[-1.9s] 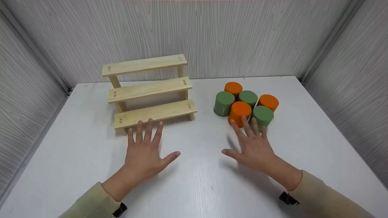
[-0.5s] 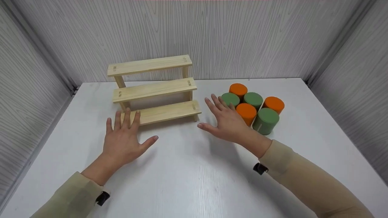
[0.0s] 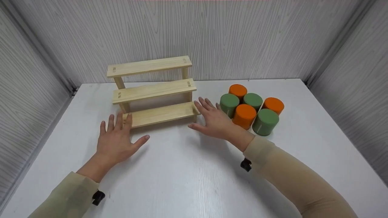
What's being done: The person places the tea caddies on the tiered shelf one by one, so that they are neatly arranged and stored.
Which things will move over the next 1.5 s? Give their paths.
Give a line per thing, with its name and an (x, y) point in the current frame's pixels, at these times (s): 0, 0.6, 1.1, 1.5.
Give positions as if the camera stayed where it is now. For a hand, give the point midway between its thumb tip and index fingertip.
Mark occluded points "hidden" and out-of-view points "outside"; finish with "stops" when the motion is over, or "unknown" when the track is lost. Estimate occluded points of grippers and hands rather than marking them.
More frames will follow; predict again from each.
right hand: (190, 110) (186, 118) (188, 119) (192, 123)

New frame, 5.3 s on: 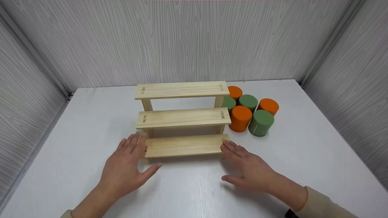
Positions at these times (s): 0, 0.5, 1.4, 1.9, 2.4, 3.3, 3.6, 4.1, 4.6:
left hand: (150, 146) (146, 137) stops
right hand: (219, 158) (220, 158) (231, 144) (266, 114) (265, 114) (261, 116) (261, 116) (267, 117) (263, 117)

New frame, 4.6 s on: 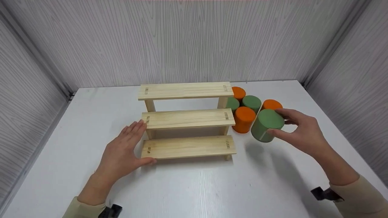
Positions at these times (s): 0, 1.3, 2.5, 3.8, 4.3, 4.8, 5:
green tea caddy: (267, 125) (196, 135) (163, 140) stops
right hand: (268, 118) (195, 128) (163, 132) (160, 134) (161, 132) (177, 121) (195, 113)

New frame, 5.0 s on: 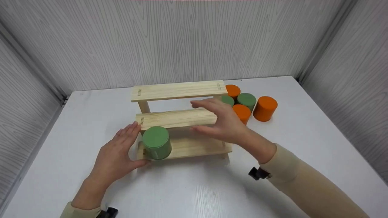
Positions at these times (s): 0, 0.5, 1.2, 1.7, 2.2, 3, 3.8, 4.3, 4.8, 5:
orange tea caddy: (265, 108) (265, 108) (265, 108) (265, 108) (265, 108) (265, 109) (266, 114) (270, 114) (276, 108) (276, 106)
right hand: (188, 113) (235, 93) (266, 89) (267, 94) (265, 99) (264, 100) (265, 105) (270, 105) (276, 99) (277, 98)

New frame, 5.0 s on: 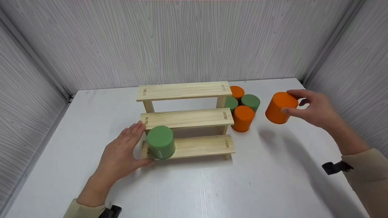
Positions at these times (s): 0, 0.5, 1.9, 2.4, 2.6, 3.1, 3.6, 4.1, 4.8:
orange tea caddy: (281, 108) (274, 109) (245, 119) (234, 124) (229, 126) (223, 131) (219, 134) (216, 137) (214, 138)
right hand: (281, 100) (274, 100) (245, 111) (233, 117) (229, 119) (222, 123) (218, 128) (213, 130) (211, 132)

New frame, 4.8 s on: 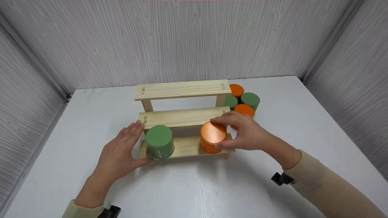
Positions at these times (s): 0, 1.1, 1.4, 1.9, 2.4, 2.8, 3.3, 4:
right hand: (210, 131) (210, 129) (210, 129) (210, 129) (212, 126) (228, 110) (251, 90) (256, 89)

